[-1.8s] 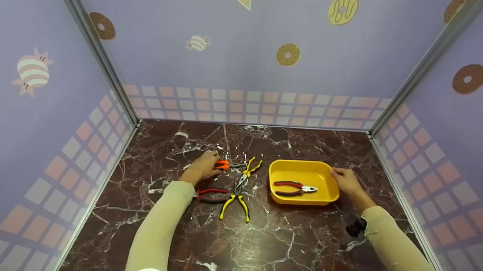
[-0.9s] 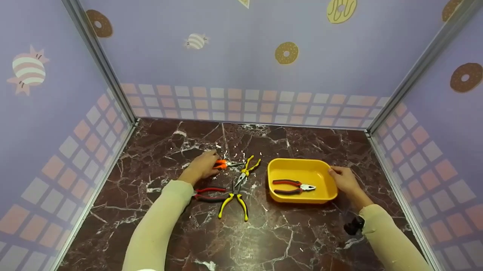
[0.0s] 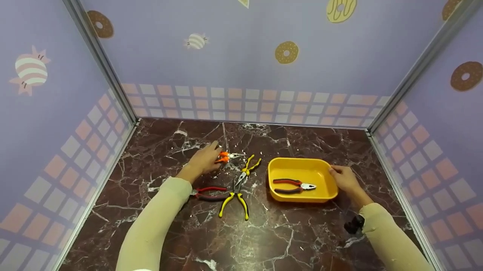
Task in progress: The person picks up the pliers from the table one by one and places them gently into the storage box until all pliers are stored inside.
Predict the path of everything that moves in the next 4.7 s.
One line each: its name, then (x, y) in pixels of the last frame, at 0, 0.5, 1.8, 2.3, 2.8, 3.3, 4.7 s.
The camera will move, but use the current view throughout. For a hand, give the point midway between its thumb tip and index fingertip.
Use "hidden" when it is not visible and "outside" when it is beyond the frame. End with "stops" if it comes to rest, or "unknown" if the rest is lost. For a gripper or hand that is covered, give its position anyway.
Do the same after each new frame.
orange-handled needle-nose pliers: (226, 157) (233, 151) (251, 150) (258, 152) (264, 156) (266, 159) (279, 167)
left hand: (219, 155) (227, 149) (244, 150) (252, 152) (258, 154) (262, 158) (272, 166)

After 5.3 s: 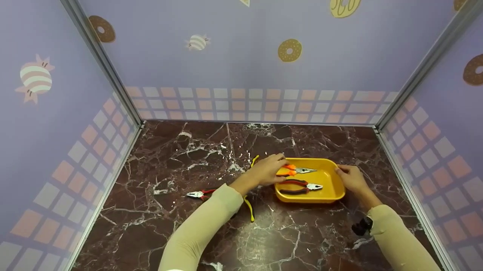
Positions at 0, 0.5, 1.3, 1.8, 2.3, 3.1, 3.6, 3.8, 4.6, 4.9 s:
orange-handled needle-nose pliers: (291, 170) (295, 170) (298, 170) (299, 171) (299, 172) (300, 177) stops
left hand: (285, 169) (290, 169) (292, 170) (293, 171) (293, 171) (293, 176) stops

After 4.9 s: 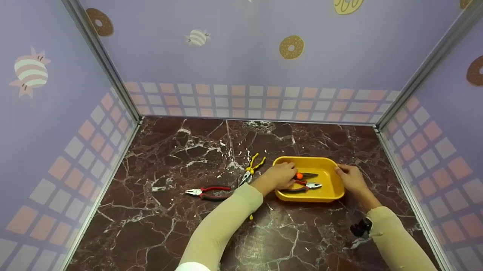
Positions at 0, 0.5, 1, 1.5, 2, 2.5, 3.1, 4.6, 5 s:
left hand: (292, 175) (292, 175) (294, 172) (292, 168) (288, 164) (277, 157) (261, 156) (237, 168) (227, 172)

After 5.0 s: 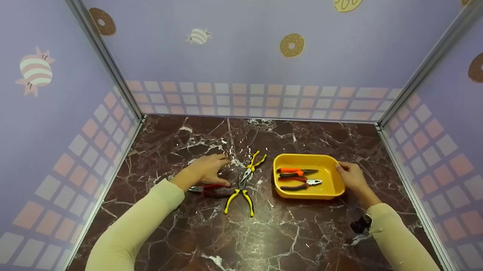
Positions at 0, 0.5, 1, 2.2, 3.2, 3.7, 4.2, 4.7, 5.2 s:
red and black combination pliers: (209, 190) (209, 190) (209, 190) (219, 188) (222, 181) (228, 175) (235, 169) (239, 166) (244, 163)
left hand: (228, 170) (223, 174) (222, 180) (218, 187) (219, 180) (223, 174) (227, 168) (231, 164) (236, 163)

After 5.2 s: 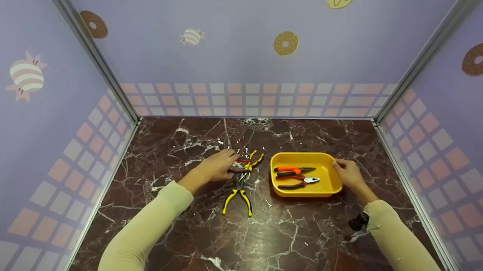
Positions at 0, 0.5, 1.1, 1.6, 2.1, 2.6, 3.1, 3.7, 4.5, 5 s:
red and black combination pliers: (235, 165) (241, 164) (244, 164) (244, 164) (246, 165) (257, 165) (267, 162) (275, 162) (288, 161) (296, 161)
left hand: (233, 163) (239, 162) (245, 162) (244, 162) (246, 163) (257, 162) (267, 159) (277, 160) (291, 159) (299, 159)

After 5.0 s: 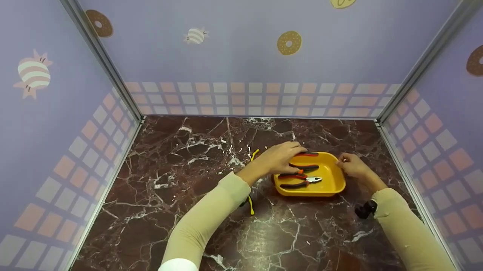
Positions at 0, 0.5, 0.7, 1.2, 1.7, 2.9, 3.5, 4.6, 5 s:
red and black combination pliers: (298, 160) (304, 162) (306, 163) (304, 171) (302, 175) (302, 178) stops
left hand: (301, 158) (309, 161) (310, 162) (308, 170) (306, 173) (305, 176) stops

